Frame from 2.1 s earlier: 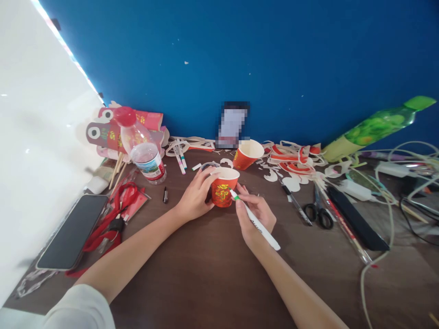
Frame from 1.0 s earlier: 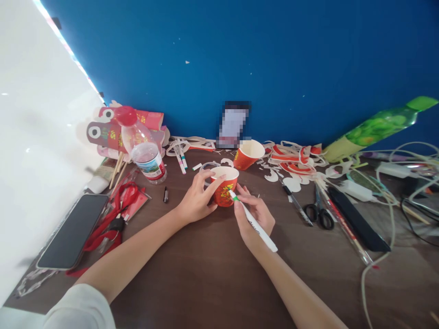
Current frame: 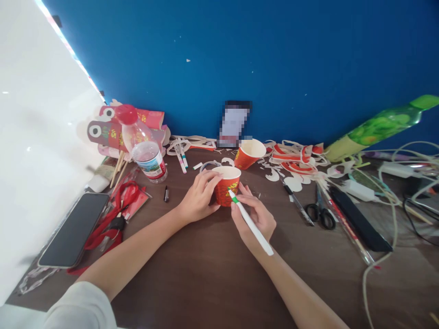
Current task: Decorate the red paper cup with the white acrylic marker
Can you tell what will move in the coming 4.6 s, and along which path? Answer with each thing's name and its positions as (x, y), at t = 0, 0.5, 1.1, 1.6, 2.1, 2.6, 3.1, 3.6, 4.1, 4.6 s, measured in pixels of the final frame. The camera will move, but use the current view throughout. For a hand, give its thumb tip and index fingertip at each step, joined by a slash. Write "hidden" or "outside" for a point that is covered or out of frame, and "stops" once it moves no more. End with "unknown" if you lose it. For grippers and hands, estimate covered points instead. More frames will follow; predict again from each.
left hand: (218, 198)/(224, 174) (219, 199)/(224, 175) (224, 201)/(226, 175) (227, 204)/(227, 176) (227, 205)/(226, 175) (224, 202)/(223, 173) (225, 202)/(226, 176) (224, 203)/(226, 176) (226, 204)/(227, 178) (227, 206)/(220, 173)

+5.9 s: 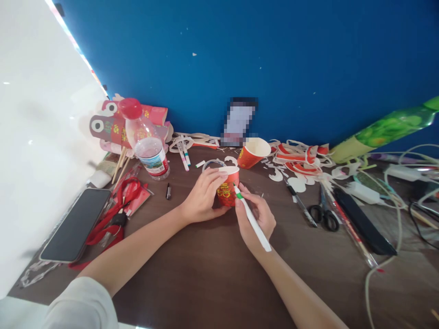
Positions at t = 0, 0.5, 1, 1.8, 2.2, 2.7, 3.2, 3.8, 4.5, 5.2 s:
left hand: (229, 203)/(230, 175) (229, 205)/(228, 176) (230, 205)/(231, 182) (229, 206)/(228, 180) (230, 207)/(231, 184) (231, 207)/(231, 185) (231, 206)/(230, 185) (230, 207)/(227, 181) (230, 207)/(229, 185) (230, 208)/(230, 186)
right hand: (236, 201)/(239, 193) (232, 206)/(233, 199) (233, 203)/(234, 194) (232, 205)/(234, 199) (232, 204)/(232, 198) (232, 203)/(233, 197) (235, 201)/(238, 194) (234, 204)/(236, 199) (232, 205)/(233, 200) (234, 203)/(234, 197)

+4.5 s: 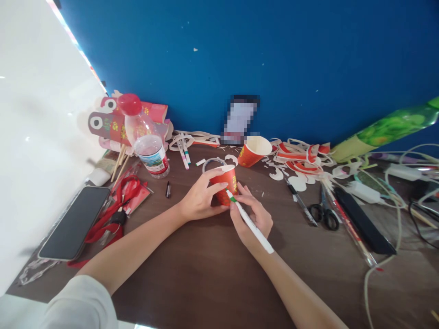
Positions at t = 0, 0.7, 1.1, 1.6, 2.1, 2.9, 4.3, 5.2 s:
white acrylic marker with green band: (250, 223) (250, 220) (248, 224) (245, 225) (250, 225) (250, 223) (252, 206) (261, 221)
left hand: (230, 206)/(229, 183) (231, 207)/(231, 185) (230, 208)/(227, 184) (231, 209)/(228, 188) (230, 210)/(229, 189) (230, 208)/(230, 189) (230, 209)/(223, 186) (227, 202)/(225, 169)
right hand: (232, 203)/(233, 199) (234, 201)/(234, 196) (232, 204)/(233, 201) (229, 205)/(231, 201) (232, 204)/(234, 201) (233, 202)/(234, 197) (227, 199)/(245, 183) (242, 202)/(243, 196)

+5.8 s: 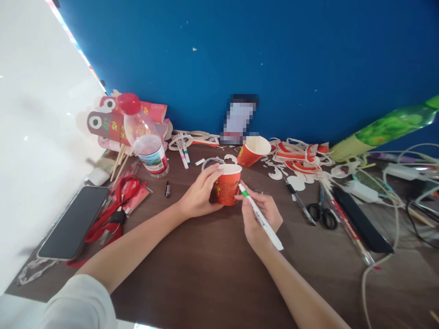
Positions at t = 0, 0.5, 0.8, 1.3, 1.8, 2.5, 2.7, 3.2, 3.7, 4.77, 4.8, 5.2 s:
white acrylic marker with green band: (261, 218) (252, 223) (251, 222) (250, 221) (251, 222) (256, 220) (266, 218) (261, 218) (262, 217) (254, 205) (254, 205) (261, 215)
left hand: (226, 202)/(224, 169) (230, 205)/(229, 172) (229, 202)/(229, 173) (228, 202)/(228, 172) (229, 202)/(228, 173) (228, 203)/(227, 172) (226, 202)/(225, 170) (226, 202)/(224, 169) (225, 202)/(225, 170) (225, 202)/(219, 163) (224, 202)/(220, 164) (223, 200)/(216, 162)
right hand: (244, 198)/(246, 193) (236, 204)/(238, 198) (235, 203)/(235, 198) (234, 203)/(235, 196) (235, 204)/(235, 196) (240, 201)/(242, 195) (249, 197)/(250, 193) (245, 197)/(246, 195) (247, 197)/(247, 194) (232, 196)/(246, 182) (232, 196)/(246, 182) (253, 199)/(253, 189)

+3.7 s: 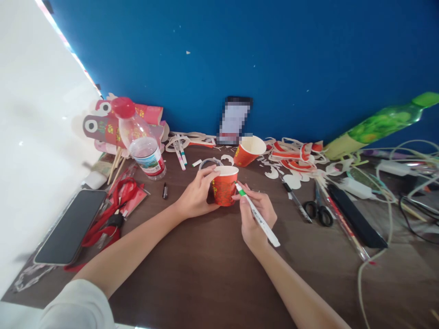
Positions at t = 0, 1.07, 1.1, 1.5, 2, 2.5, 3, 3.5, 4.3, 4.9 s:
white acrylic marker with green band: (258, 216) (250, 205) (250, 205) (257, 214) (243, 200) (249, 198) (276, 217) (274, 216) (278, 218) (280, 216)
left hand: (222, 202)/(221, 171) (222, 202)/(215, 163) (221, 202)/(216, 164) (220, 200)/(212, 163) (220, 196)/(211, 160) (226, 208)/(207, 158) (227, 223)/(216, 165) (227, 225)/(218, 167) (225, 227)/(216, 167) (222, 226)/(219, 170)
right hand: (242, 196)/(243, 193) (228, 195)/(242, 181) (228, 195)/(242, 182) (249, 199)/(249, 188) (221, 199)/(235, 179) (230, 195)/(243, 178) (252, 196)/(251, 195) (248, 197)/(249, 200) (251, 198)/(253, 202) (255, 196)/(255, 200)

